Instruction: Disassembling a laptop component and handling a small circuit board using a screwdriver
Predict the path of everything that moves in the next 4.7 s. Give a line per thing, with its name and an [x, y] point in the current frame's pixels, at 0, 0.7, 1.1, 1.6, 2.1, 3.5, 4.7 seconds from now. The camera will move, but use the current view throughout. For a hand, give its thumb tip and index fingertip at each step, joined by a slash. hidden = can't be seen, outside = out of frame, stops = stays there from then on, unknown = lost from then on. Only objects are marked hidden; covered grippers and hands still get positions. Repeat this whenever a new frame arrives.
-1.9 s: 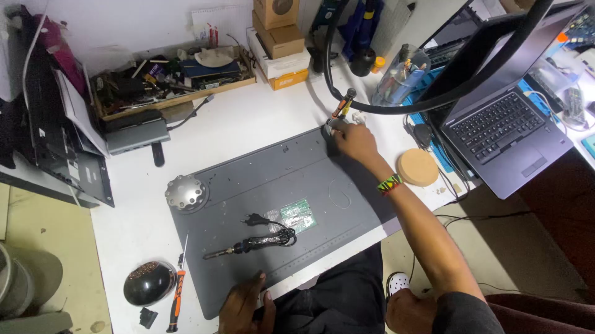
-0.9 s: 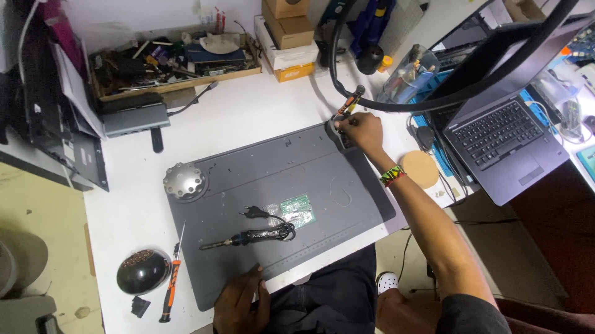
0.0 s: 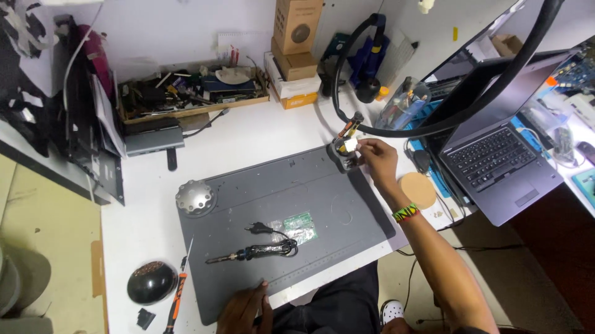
thin loop of wire: [341, 212] [341, 212] [341, 212] [341, 212] [341, 212] [330, 218] hidden
small white square piece: [351, 145] [359, 159] [346, 162] stops
right hand: [357, 146]/[358, 143] [362, 154]/[363, 151] [359, 163]/[348, 160] [356, 159]/[351, 161] [359, 161]/[348, 154] [331, 212]/[328, 212] [302, 188]/[299, 187]

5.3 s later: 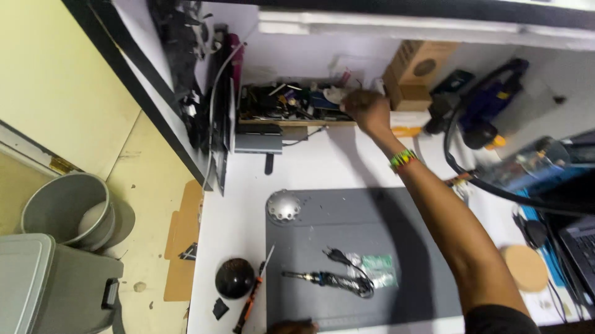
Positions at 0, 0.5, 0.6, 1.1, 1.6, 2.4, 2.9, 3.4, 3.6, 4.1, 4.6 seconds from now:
left hand: [300, 321]/[301, 312] [314, 333]/[319, 328] outside/[320, 327] [322, 333]/[325, 327] [323, 333]/[328, 325] outside/[328, 326] outside/[327, 326] outside/[326, 324] outside/[322, 322] [398, 326]/[409, 313] [374, 308]/[387, 305]
right hand: [345, 107]/[344, 102] [385, 145]/[386, 141] [423, 179]/[423, 172] [423, 209]/[421, 202] [420, 204]/[423, 205] [425, 205]/[416, 195] [420, 197]/[418, 191] [415, 197]/[417, 196] [414, 196]/[415, 187] [416, 261]/[418, 242] [381, 295]/[383, 278]

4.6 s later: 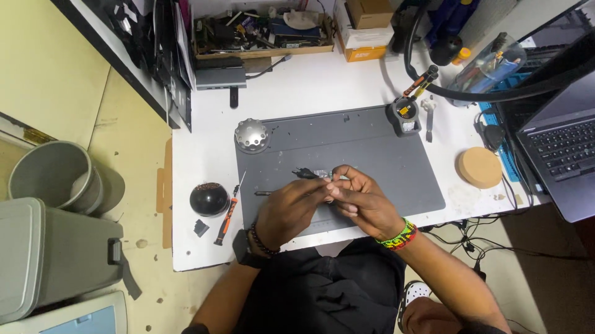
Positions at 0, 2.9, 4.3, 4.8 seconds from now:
soldering iron with wrapped cord: [284, 191] [284, 191] [304, 189] [366, 117]
gray trash bin lid: [19, 258] outside outside outside
left hand: [322, 196]/[331, 190] [61, 279]/[52, 296] [165, 233]/[168, 226] [167, 229]/[173, 226]
right hand: [333, 191]/[335, 178] [464, 201]/[461, 185] [308, 199]/[303, 181] [368, 127]/[375, 108]

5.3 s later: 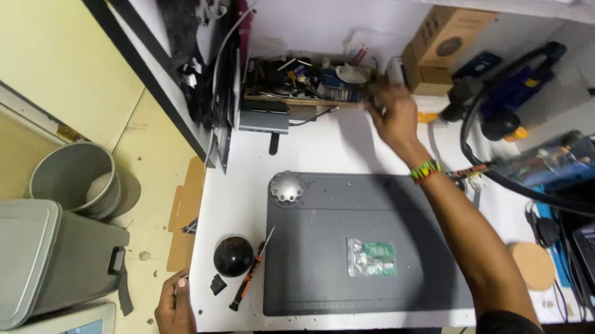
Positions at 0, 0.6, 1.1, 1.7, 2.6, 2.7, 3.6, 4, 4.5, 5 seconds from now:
soldering iron with wrapped cord: [368, 96] [360, 78] [356, 80] hidden hidden hidden hidden hidden hidden hidden
orange and black screwdriver: [253, 269] [253, 269] [253, 269] [252, 270] [371, 295] [378, 295] [390, 304] [399, 305] [397, 295] [505, 193]
left hand: [182, 282]/[190, 274] [180, 281]/[190, 271] [180, 281]/[188, 270] [181, 283]/[190, 274] [352, 330]/[355, 311] [366, 328]/[370, 309] [381, 300]/[386, 303] [393, 307]/[399, 309] [395, 310]/[394, 300] [383, 300]/[389, 277]
right hand: [364, 102]/[369, 93] [348, 85]/[357, 85] [368, 99]/[362, 85] [255, 306]/[242, 298] [396, 299]/[390, 284] [403, 300]/[397, 283] [397, 315]/[400, 309] [404, 313]/[407, 305] [422, 301]/[427, 282] [521, 186]/[548, 174]

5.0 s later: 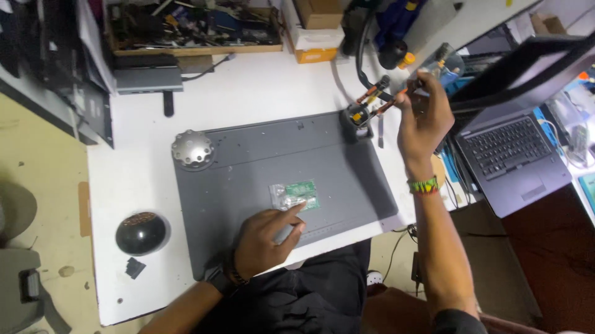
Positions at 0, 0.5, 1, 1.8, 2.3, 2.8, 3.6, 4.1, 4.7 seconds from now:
orange and black screwdriver: [390, 103] [381, 87] [380, 85] [380, 84] [378, 89] [372, 96] stops
green circuit board in clear bag: [294, 196] [294, 196] [294, 196] [294, 196] [294, 196] [294, 196] [292, 201] [272, 204] [207, 20]
left hand: [304, 226]/[304, 204] [298, 222]/[304, 213] [295, 219]/[301, 211] [295, 218]/[302, 209] [294, 219]/[302, 212] [303, 258]/[312, 254] [263, 278]/[267, 261] [266, 197]/[269, 200] [292, 234]/[303, 206]
right hand: [398, 90]/[418, 75] [388, 72]/[401, 63] [389, 72]/[394, 58] [391, 73]/[393, 57] [378, 76]/[376, 63] [371, 117]/[412, 77] [293, 216]/[293, 192] [281, 220]/[273, 203] [232, 32]/[235, 27]

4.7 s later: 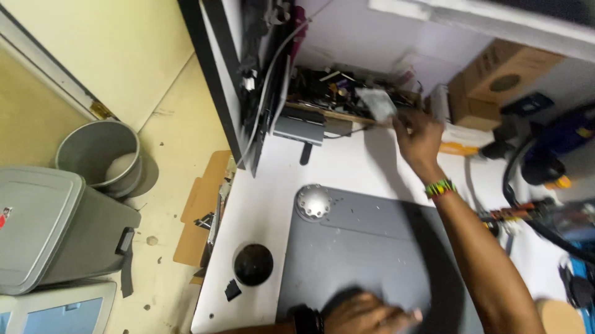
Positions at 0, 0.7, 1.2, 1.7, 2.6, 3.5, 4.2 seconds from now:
green circuit board in clear bag: [377, 104] [325, 64] [306, 72] [310, 76] hidden hidden hidden
right hand: [394, 117]/[397, 113] [328, 78]/[334, 79] [320, 96]/[314, 73] [352, 226]/[345, 212] [345, 199]/[343, 198] [405, 200]/[405, 205] [509, 232]/[506, 232]

